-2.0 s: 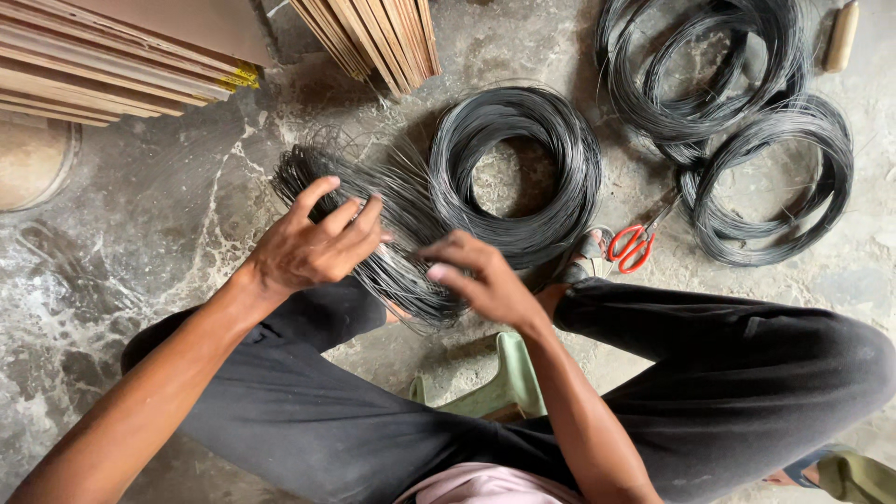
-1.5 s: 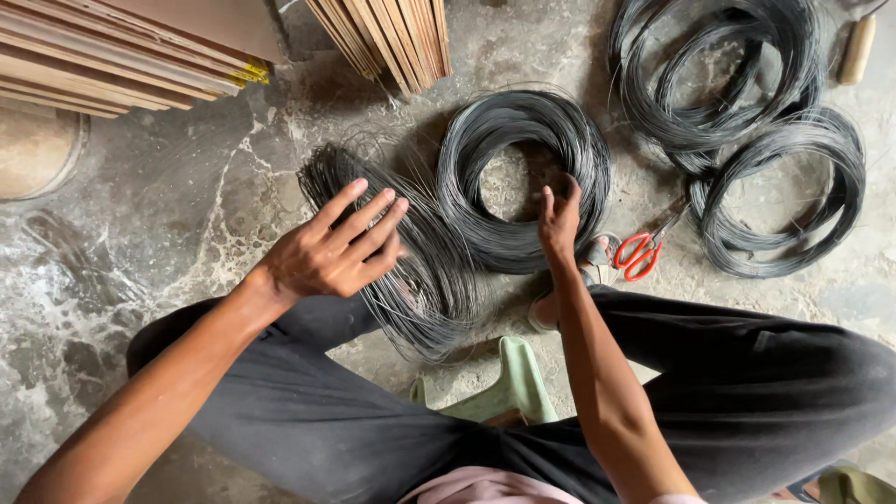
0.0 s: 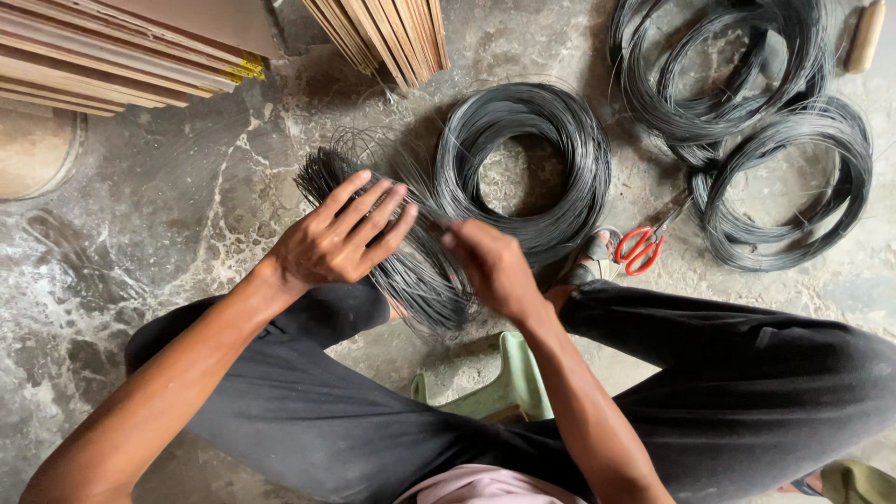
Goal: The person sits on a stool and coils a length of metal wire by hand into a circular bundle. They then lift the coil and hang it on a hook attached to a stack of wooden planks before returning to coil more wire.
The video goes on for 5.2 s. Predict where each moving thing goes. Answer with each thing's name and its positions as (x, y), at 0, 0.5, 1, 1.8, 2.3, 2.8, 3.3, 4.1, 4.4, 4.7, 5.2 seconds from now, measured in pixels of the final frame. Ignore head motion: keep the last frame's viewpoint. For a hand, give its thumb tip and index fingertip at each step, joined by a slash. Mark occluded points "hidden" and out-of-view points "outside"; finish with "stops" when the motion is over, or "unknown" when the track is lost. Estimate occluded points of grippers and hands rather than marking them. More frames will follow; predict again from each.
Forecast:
loose bundle of dark wire loops: (385, 238) (380, 234) (390, 244) (392, 232) (405, 236) (409, 232) (404, 241) (412, 237) (406, 234) stops
left hand: (400, 230)/(414, 212) (388, 227)/(392, 221) (398, 242)/(401, 225) (405, 231)/(407, 221) (417, 234)/(418, 224) (413, 232)/(421, 214) (400, 237)/(411, 223) (415, 222)/(417, 212) stops
right hand: (443, 243)/(438, 237) (554, 188)/(598, 183) (524, 194)/(518, 179) (550, 194)/(582, 212) (562, 169)/(567, 157) (511, 205)/(519, 211) (553, 186)/(575, 187) (526, 213)/(536, 229) (532, 193)/(578, 197) (525, 196)/(521, 186) (503, 209)/(509, 213)

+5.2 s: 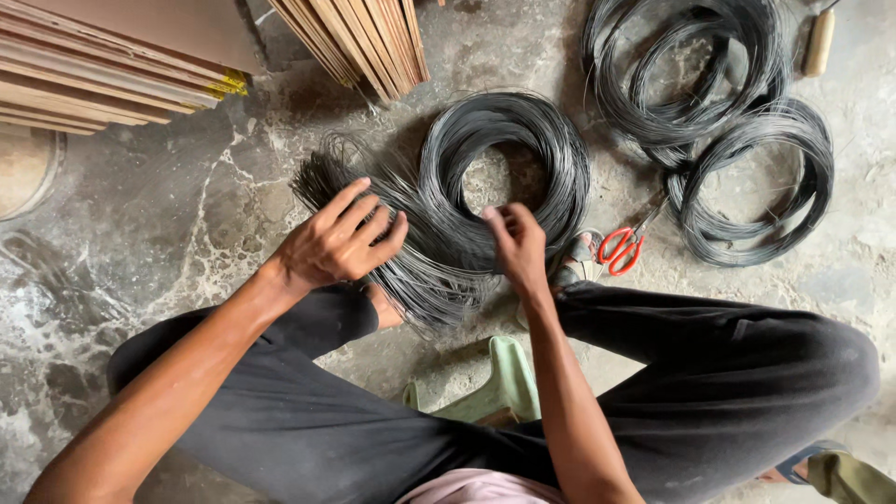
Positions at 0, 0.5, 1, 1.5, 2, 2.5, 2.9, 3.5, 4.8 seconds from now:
loose bundle of dark wire loops: (385, 235) (368, 241) (363, 257) (352, 250) (368, 248) (386, 245) (368, 242) (383, 250) (373, 246)
left hand: (395, 230)/(402, 219) (374, 238)/(380, 228) (365, 242)/(374, 237) (356, 234)/(360, 233) (388, 233)/(423, 232) (388, 238)/(389, 228) (361, 231)/(368, 227) (397, 238)/(419, 226) (380, 241)/(385, 231)
right hand: (485, 212)/(491, 217) (521, 193)/(525, 182) (408, 291)/(398, 274) (533, 202)/(578, 203) (416, 283)/(410, 272) (523, 223)/(553, 228) (522, 205)/(538, 218) (447, 248)/(435, 245) (514, 196)/(511, 185)

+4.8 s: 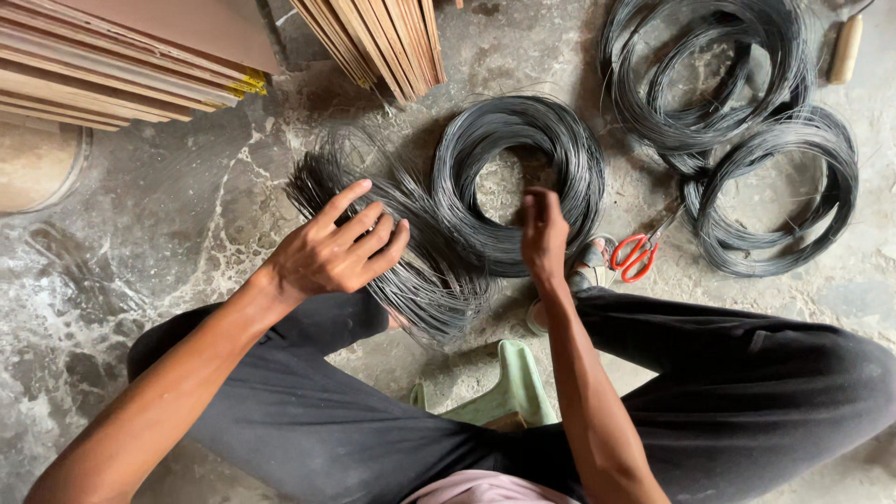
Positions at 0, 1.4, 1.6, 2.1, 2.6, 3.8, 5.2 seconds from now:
loose bundle of dark wire loops: (389, 245) (389, 265) (386, 256) (390, 245) (394, 245) (397, 248) (379, 270)
left hand: (396, 240)/(400, 230) (375, 263)/(383, 272) (382, 256)/(385, 260) (396, 244)/(398, 237) (420, 229)/(431, 217) (395, 233)/(394, 226) (367, 265)/(382, 261)
right hand: (529, 199)/(526, 188) (529, 210)/(532, 219) (534, 212)/(535, 216) (506, 222)/(524, 194) (456, 287)/(435, 264) (508, 213)/(514, 209) (549, 219)/(539, 234)

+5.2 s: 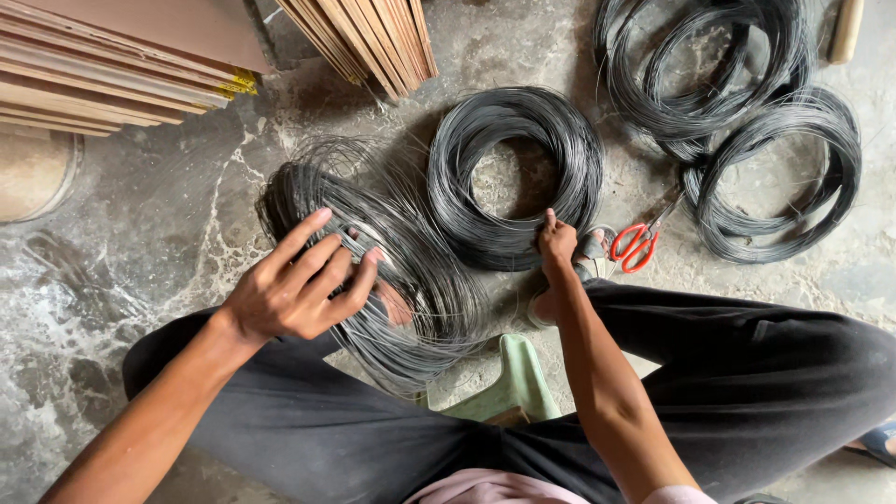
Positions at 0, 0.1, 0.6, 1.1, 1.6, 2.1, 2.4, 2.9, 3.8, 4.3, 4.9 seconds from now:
loose bundle of dark wire loops: (371, 269) (366, 269) (353, 272) (357, 277) (367, 274) (322, 264) (330, 274) (385, 271) (341, 284) (315, 280) (313, 298)
left hand: (358, 265)/(373, 260) (355, 264)/(365, 261) (334, 273)/(349, 268) (345, 278)/(359, 277) (360, 278)/(370, 274) (309, 264)/(322, 267) (320, 277)/(334, 275) (381, 259)/(388, 260) (323, 288)/(340, 282) (287, 305)/(305, 294) (287, 321)/(306, 312)
right hand: (547, 210)/(538, 226) (555, 211)/(543, 224) (558, 222)/(555, 225) (544, 206)/(538, 216) (472, 241)/(472, 194) (492, 227)/(498, 230) (489, 221)/(495, 224) (439, 297)/(418, 277) (579, 197)/(575, 203) (551, 213)/(544, 230) (451, 196)/(451, 199)

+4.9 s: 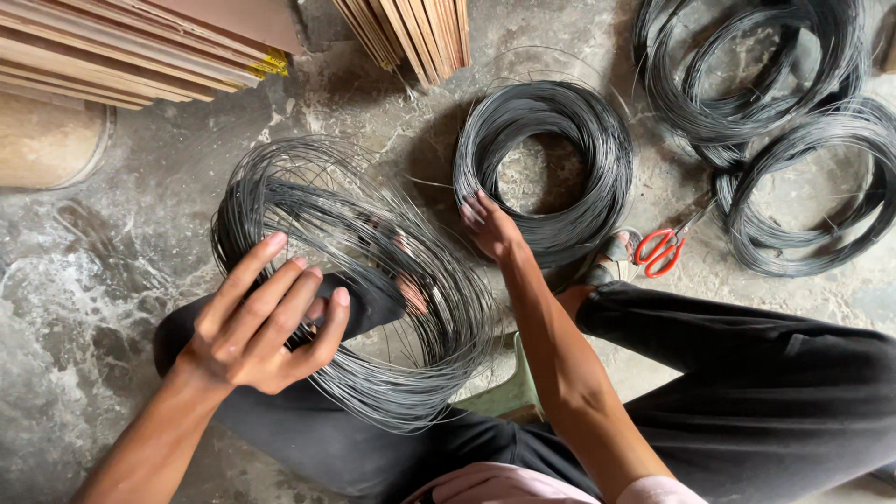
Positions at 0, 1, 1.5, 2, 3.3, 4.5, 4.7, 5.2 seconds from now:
loose bundle of dark wire loops: (353, 283) (331, 262) (390, 273) (407, 260) (415, 277) (402, 312) (398, 324) (392, 311)
left hand: (328, 304)/(345, 296) (306, 262)/(321, 259) (384, 267)/(396, 263) (419, 250)/(424, 251) (418, 295)/(424, 290) (397, 325)/(410, 323) (403, 341)/(411, 340) (394, 326)/(403, 322)
right hand: (476, 189)/(474, 192) (512, 230)/(497, 239) (544, 232)/(545, 231) (546, 229)/(552, 224) (538, 98)/(528, 96) (527, 177)/(547, 144) (550, 146)/(565, 166) (571, 135)/(575, 134)

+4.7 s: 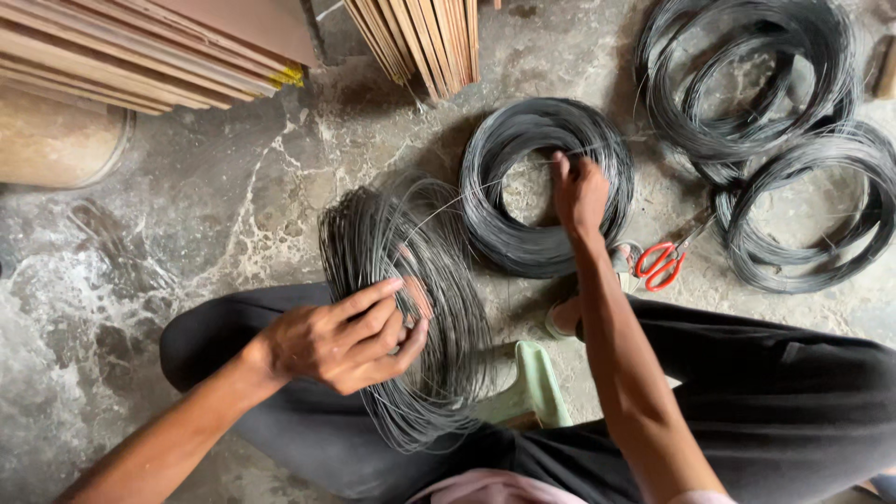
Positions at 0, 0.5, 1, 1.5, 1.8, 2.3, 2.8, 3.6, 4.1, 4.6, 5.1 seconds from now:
loose bundle of dark wire loops: (406, 312) (400, 301) (431, 282) (445, 294) (430, 316) (401, 238) (391, 205) (317, 199) (383, 251) (451, 275) (455, 300)
left hand: (411, 328)/(418, 328) (402, 314)/(411, 312) (436, 286)/(448, 288) (459, 320)/(462, 320) (439, 336)/(448, 330) (412, 256)/(424, 253) (385, 211)/(396, 209) (299, 200)/(304, 206) (382, 255)/(390, 250) (466, 296)/(476, 296) (465, 304)/(472, 311)
right hand: (555, 157)/(569, 177) (575, 146)/(579, 145) (524, 194)/(525, 196) (522, 201)/(532, 204) (533, 189)/(525, 180) (520, 235)/(520, 205) (553, 235)/(552, 222) (565, 223)/(566, 221) (553, 230)/(559, 191) (532, 188)/(526, 191) (544, 218)/(554, 198)

